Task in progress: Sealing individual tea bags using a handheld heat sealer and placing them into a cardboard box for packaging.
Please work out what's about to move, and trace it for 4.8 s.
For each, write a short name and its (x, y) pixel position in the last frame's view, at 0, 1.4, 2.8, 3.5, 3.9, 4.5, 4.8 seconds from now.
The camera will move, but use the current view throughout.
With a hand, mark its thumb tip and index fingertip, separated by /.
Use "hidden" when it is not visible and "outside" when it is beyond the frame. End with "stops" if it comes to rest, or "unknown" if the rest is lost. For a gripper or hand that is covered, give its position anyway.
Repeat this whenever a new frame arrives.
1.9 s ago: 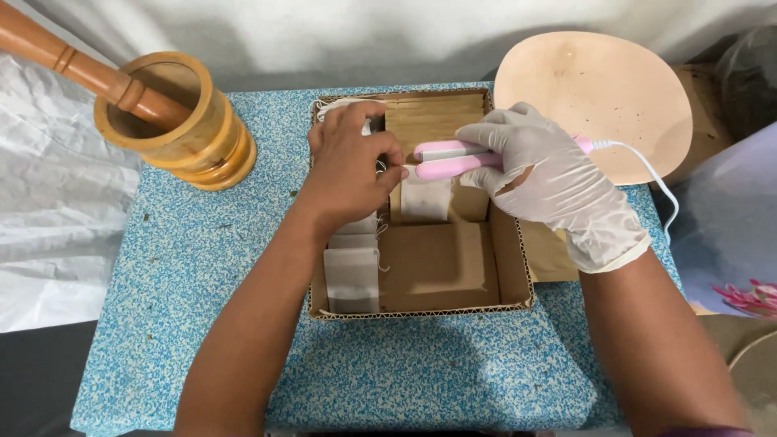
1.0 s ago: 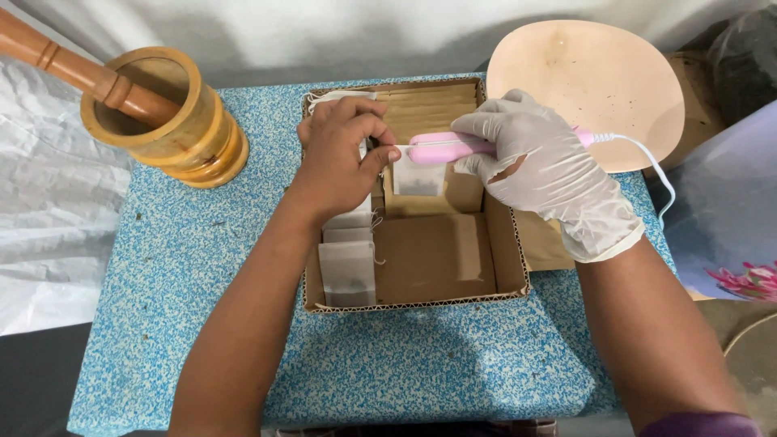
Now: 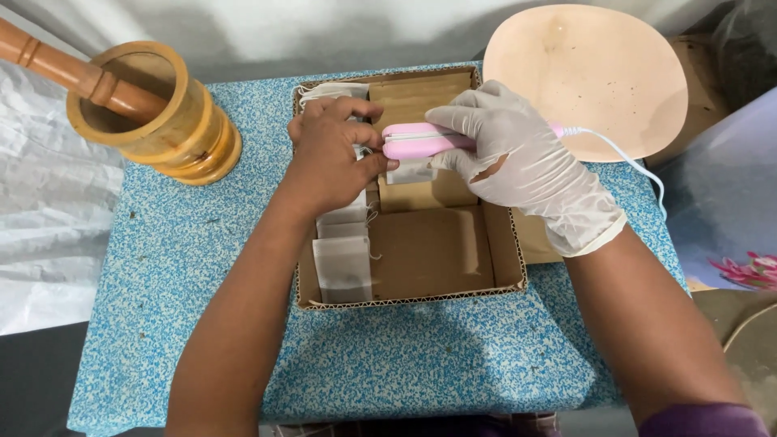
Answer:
pink handheld heat sealer: (456, 137) (449, 141) (441, 140) (441, 142) (445, 141) (444, 136) (439, 133)
left hand: (398, 162)/(385, 159) (402, 170)/(387, 158) (400, 151)/(399, 146) (400, 151)/(400, 141) (400, 150)/(400, 141) (397, 144)/(396, 140) (395, 140)/(394, 138)
right hand: (453, 154)/(429, 117) (451, 151)/(424, 121) (434, 144)/(421, 109) (414, 172)/(420, 107) (422, 168)/(421, 108) (433, 163)/(424, 84) (434, 147)/(425, 100)

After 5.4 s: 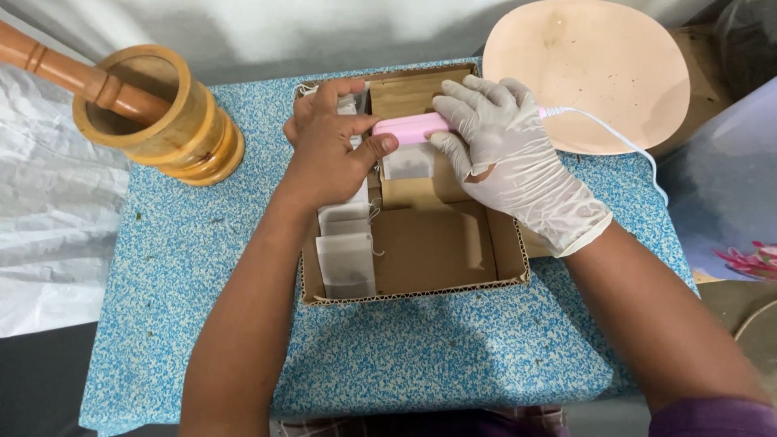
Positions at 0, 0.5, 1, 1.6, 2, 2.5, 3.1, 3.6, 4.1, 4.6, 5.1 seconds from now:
left hand: (398, 137)/(397, 130) (398, 138)/(394, 129) (399, 139)/(396, 132) (400, 138)/(394, 134) (399, 139)/(393, 136) (398, 138)/(394, 140) (398, 137)/(393, 132) (398, 137)/(393, 129) (399, 139)/(390, 132) (401, 141)/(394, 147) (400, 148)/(395, 147)

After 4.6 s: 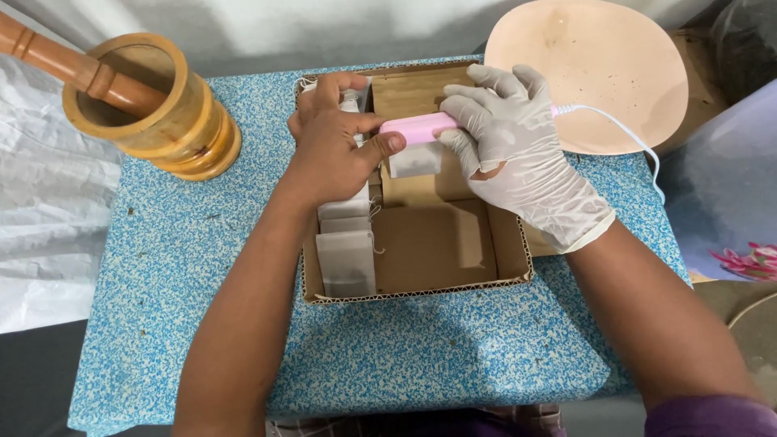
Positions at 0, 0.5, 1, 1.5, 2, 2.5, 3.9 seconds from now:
left hand: (404, 137)/(397, 143) (403, 145)/(398, 143) (416, 155)/(398, 133) (413, 150)/(396, 137) (412, 147)/(396, 139) stops
right hand: (441, 128)/(442, 103) (440, 135)/(427, 101) (451, 128)/(435, 109) (443, 131)/(430, 107) (436, 141)/(414, 95) stops

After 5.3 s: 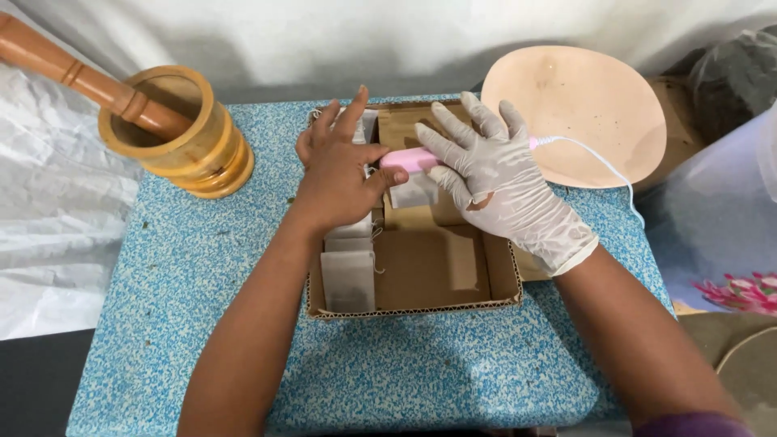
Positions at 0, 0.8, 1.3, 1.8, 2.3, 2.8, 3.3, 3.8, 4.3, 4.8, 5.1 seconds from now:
pink handheld heat sealer: (443, 157) (442, 156) (443, 156) (442, 159) (444, 152) (446, 152) (441, 150) (443, 156) (446, 154) (452, 156) (470, 163)
left hand: (410, 174)/(397, 164) (408, 168)/(398, 163) (409, 169)/(397, 167) (407, 172)/(396, 162) (407, 170)/(396, 157) (407, 168)/(392, 150) (407, 169)/(394, 151) (409, 171)/(396, 154) (406, 171)/(398, 155) (411, 173)/(402, 158) (421, 186)/(411, 152)
right hand: (437, 168)/(419, 130) (431, 172)/(419, 128) (429, 178)/(420, 129) (426, 183)/(419, 129) (430, 180)/(420, 127) (425, 179)/(420, 128) (426, 179)/(420, 129) (429, 179)/(422, 131) (441, 151)/(438, 126) (446, 163)/(447, 148) (459, 185)/(459, 145)

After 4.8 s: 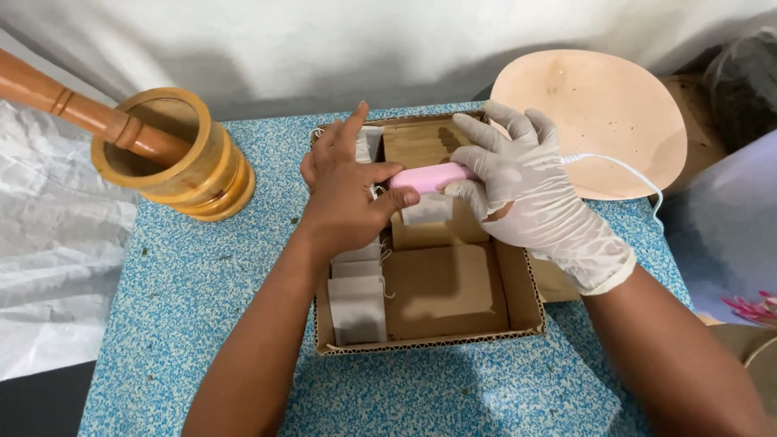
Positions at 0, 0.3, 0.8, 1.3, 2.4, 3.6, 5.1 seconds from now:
pink handheld heat sealer: (463, 175) (486, 182) (545, 186) (725, 285) (770, 305) hidden (673, 318)
brown paper envelope: (552, 279) (552, 279) (552, 279) (552, 279) (549, 271) (468, 179) (412, 169)
left hand: (419, 196)/(408, 177) (430, 210)/(418, 170) (470, 220)/(464, 130) (601, 258)/(636, 220) (554, 245)/(575, 225) (425, 198)/(426, 157) (424, 220)/(410, 128)
right hand: (456, 182)/(456, 166) (470, 205)/(469, 162) (501, 217)/(507, 153) (657, 294)/(694, 242) (632, 283)/(651, 259) (511, 189)/(529, 119) (430, 165)/(420, 128)

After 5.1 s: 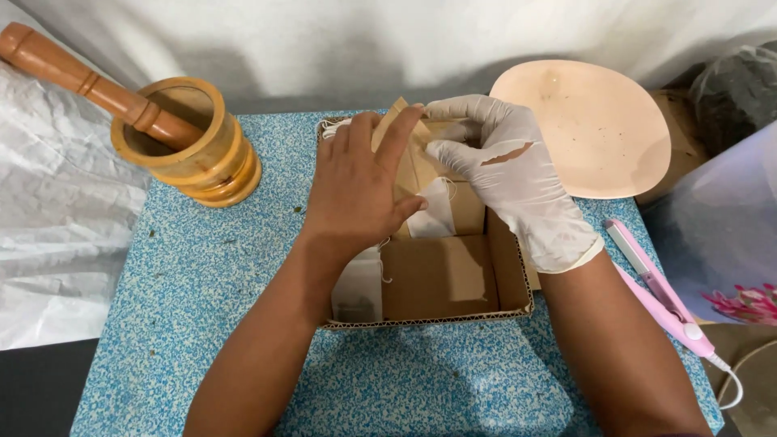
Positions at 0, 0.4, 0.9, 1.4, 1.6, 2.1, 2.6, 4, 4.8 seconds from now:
left hand: (425, 203)/(415, 114) (426, 207)/(419, 123) (415, 199)/(412, 129) (410, 199)/(406, 130) (409, 202)/(411, 128) (411, 207)/(423, 131) (411, 207)/(423, 132) (405, 210)/(410, 124) (401, 217)/(393, 131)
right hand: (432, 146)/(424, 113) (433, 145)/(430, 118) (429, 145)/(436, 116) (428, 167)/(421, 151) (427, 167)/(424, 149) (431, 158)/(432, 130) (428, 158)/(435, 134) (422, 165)/(424, 158) (419, 164)/(425, 167)

